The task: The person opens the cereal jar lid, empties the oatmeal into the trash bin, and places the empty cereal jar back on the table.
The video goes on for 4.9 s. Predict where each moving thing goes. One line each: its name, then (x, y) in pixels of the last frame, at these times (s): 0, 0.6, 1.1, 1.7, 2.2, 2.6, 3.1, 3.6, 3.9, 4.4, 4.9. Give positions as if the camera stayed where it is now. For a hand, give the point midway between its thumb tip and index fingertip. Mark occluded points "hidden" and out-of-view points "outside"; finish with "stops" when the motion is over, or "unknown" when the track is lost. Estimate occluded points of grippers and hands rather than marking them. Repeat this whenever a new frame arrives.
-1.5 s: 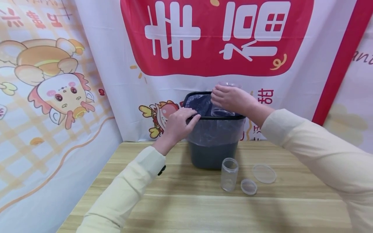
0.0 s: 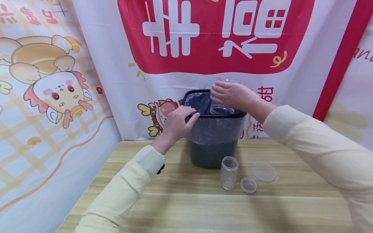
wide clear plastic jar: (225, 98) (223, 95) (223, 90) (235, 85) (251, 96) (262, 120) (263, 154) (252, 185) (242, 197) (236, 200) (236, 200)
right hand: (222, 94) (222, 93) (224, 87) (238, 81) (257, 100) (258, 125) (255, 157) (245, 190) (238, 201) (233, 204) (232, 205)

